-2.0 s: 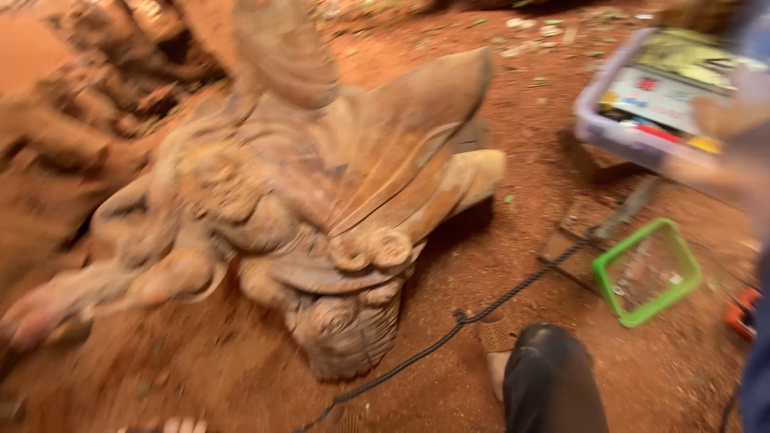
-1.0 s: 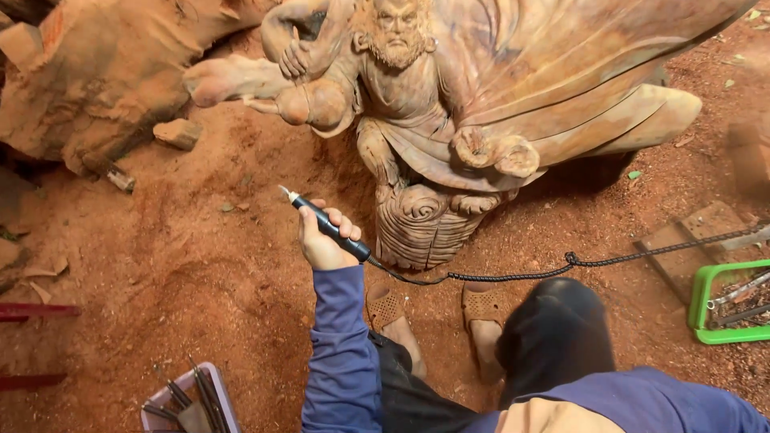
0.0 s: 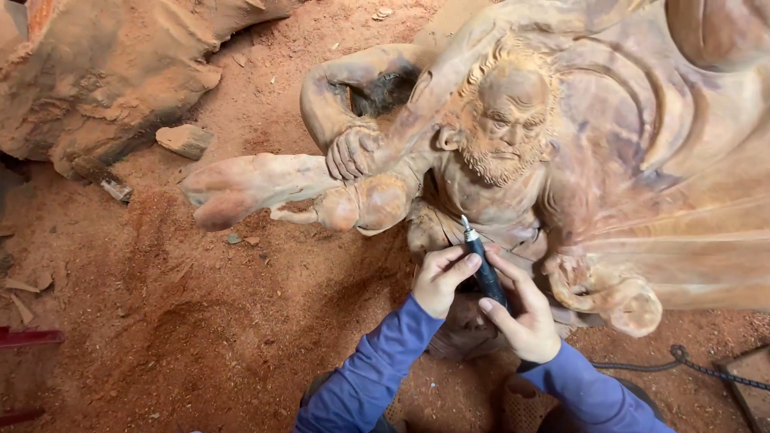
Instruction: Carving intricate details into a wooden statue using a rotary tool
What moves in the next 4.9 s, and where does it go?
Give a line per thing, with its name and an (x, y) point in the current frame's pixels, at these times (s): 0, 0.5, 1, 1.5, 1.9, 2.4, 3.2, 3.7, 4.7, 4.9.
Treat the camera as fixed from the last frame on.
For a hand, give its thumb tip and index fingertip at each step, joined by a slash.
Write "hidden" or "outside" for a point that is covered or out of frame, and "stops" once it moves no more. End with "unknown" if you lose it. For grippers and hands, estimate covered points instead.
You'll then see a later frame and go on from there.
black corded rotary carving tool: (484, 268) (502, 268) (479, 243) (467, 232) (468, 232) (472, 237) (479, 239) (479, 254) stops
left hand: (479, 257)/(494, 247) (499, 242)/(507, 240) (478, 223)/(487, 226) (465, 210)/(472, 216) (467, 211)/(473, 215) (471, 214)/(478, 216) (477, 217)/(484, 223) (483, 232)/(485, 240) (486, 229)/(490, 227) (487, 227)/(491, 226)
right hand: (483, 300)/(491, 257) (508, 297)/(503, 244) (482, 275)/(491, 224) (459, 258)/(477, 213) (464, 259)/(483, 215) (463, 263)/(476, 215) (474, 266)/(488, 218) (470, 277)/(492, 229) stops

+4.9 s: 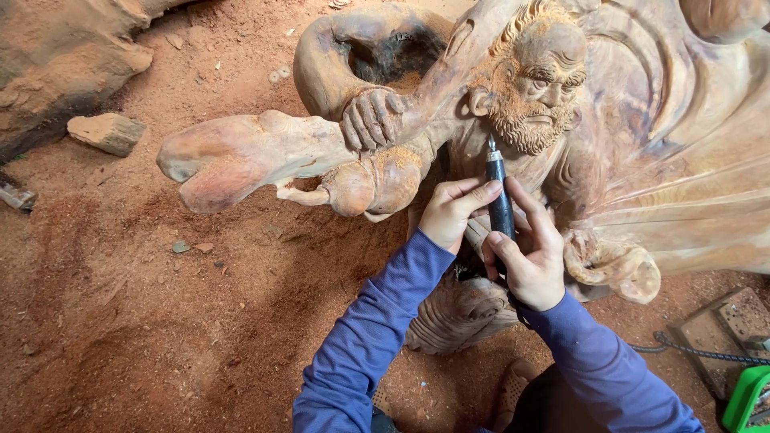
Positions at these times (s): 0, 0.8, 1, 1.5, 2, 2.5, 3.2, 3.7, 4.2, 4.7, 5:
black corded rotary carving tool: (500, 206) (508, 208) (510, 211) (513, 212) (514, 210) (522, 210) (518, 212) (529, 214) (531, 218) (543, 219) (546, 220)
left hand: (505, 183)/(507, 182) (510, 189)/(514, 192) (512, 189)/(514, 192) (511, 194)/(515, 198) (508, 193)/(513, 195) (519, 192)/(523, 196) (515, 190)/(517, 198) (532, 191)/(532, 204) (537, 193)/(539, 201) (556, 194)/(562, 202) (552, 198)/(556, 208)
right hand: (492, 233)/(512, 178) (502, 231)/(526, 173) (505, 235)/(527, 180) (506, 237)/(529, 184) (510, 235)/(531, 183) (519, 232)/(537, 178) (517, 236)/(535, 184) (520, 237)/(540, 189) (528, 238)/(548, 190) (535, 241)/(554, 193) (537, 243)/(556, 196)

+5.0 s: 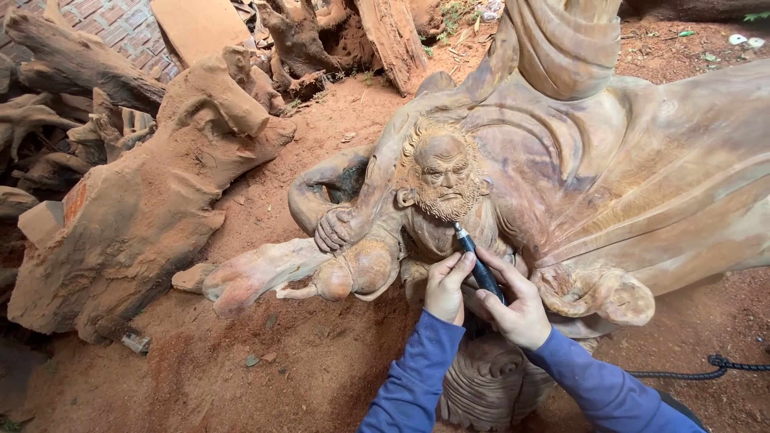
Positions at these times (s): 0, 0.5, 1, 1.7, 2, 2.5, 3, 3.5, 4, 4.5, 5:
black corded rotary carving tool: (479, 269) (481, 270) (490, 275) (467, 263) (465, 263) (462, 265) (466, 264) (468, 261) (468, 266) (462, 269) (463, 272)
left hand: (477, 251)/(483, 258) (482, 250)/(486, 263) (484, 259)/(489, 268) (475, 248)/(479, 253) (466, 247)/(470, 249) (460, 250)/(464, 251) (469, 249)/(473, 249) (472, 247)/(475, 247) (474, 252)/(479, 253) (461, 254)/(466, 258) (461, 258)/(467, 262)
right hand: (481, 289)/(478, 249) (489, 286)/(489, 245) (490, 292)/(498, 252) (455, 286)/(482, 246) (454, 287)/(478, 247) (453, 288)/(476, 247) (453, 288)/(477, 246) (457, 285)/(481, 245) (454, 290)/(478, 249) stops

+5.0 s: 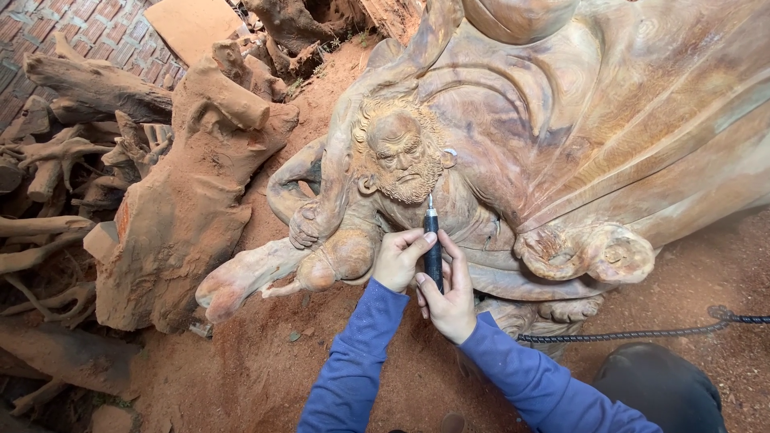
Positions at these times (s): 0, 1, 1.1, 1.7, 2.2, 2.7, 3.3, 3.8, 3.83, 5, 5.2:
black corded rotary carving tool: (433, 251) (431, 259) (429, 259) (441, 268) (480, 245) (456, 246) (463, 233) (465, 229) (465, 229) (471, 223) (473, 221)
left hand: (431, 236)/(438, 240) (429, 243)/(437, 242) (428, 241)/(437, 240) (440, 251)/(451, 243) (468, 231)/(479, 232) (449, 229)/(456, 236) (463, 215)/(468, 215) (462, 210)/(464, 207) (461, 210)/(464, 207) (469, 201)/(472, 198) (468, 205)/(471, 201)
right hand: (422, 276)/(443, 233) (424, 282)/(437, 239) (421, 283)/(433, 241) (429, 289)/(446, 252) (486, 266)/(471, 227) (458, 264)/(457, 226) (465, 254)/(462, 214) (466, 251)/(461, 211) (466, 250)/(461, 210) (472, 241)/(465, 199) (473, 240)/(468, 197)

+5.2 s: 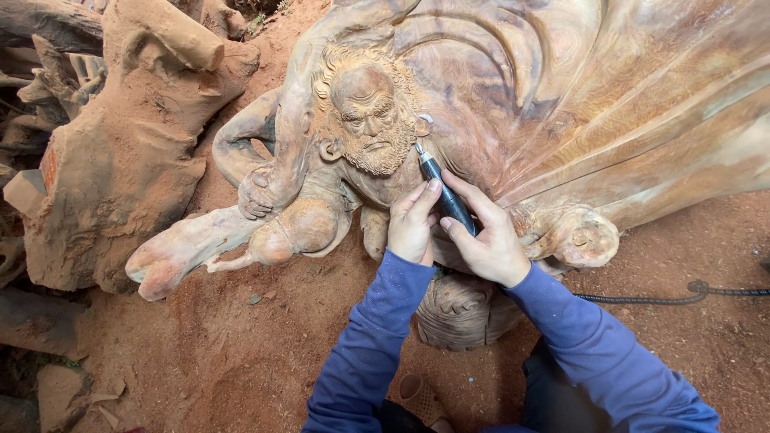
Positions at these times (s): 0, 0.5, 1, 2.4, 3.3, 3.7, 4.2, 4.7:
black corded rotary carving tool: (448, 197) (449, 197) (448, 197) (445, 195) (478, 179) stops
left hand: (443, 179)/(447, 174) (445, 174)/(448, 169) (447, 173)/(449, 169) (456, 164)/(453, 166) (465, 164)/(474, 161) (465, 162)/(474, 154) stops
right hand: (446, 219)/(445, 171) (449, 217)/(445, 169) (447, 219)/(442, 173) (443, 219)/(440, 174) (474, 200)/(452, 169) (466, 196)/(446, 166) stops

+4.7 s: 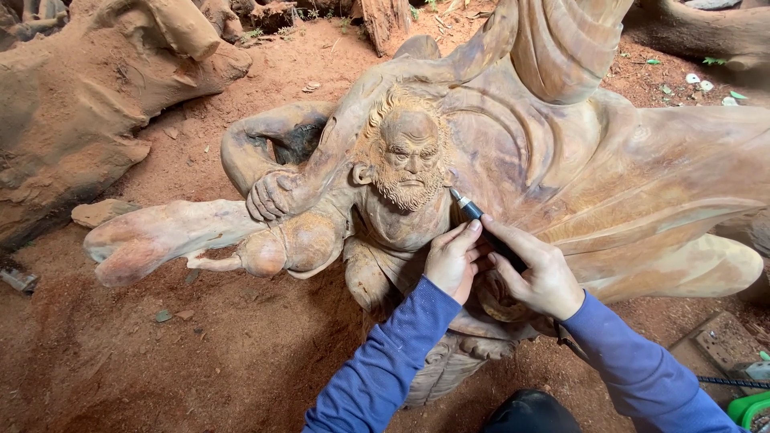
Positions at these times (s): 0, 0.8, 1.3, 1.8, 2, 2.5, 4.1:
black corded rotary carving tool: (494, 237) (411, 280) (371, 253) (373, 249) (398, 289) (406, 250) (439, 317)
left hand: (480, 222)/(485, 216) (404, 255)/(411, 263) (365, 227)/(369, 236) (369, 224)/(376, 233) (393, 274)/(406, 270) (397, 232)/(409, 242) unknown
right hand: (489, 253)/(480, 220) (405, 308)/(412, 256) (364, 277)/(378, 226) (363, 275)/(385, 226) (389, 318)/(402, 270) (408, 283)/(401, 234) (431, 348)/(440, 309)

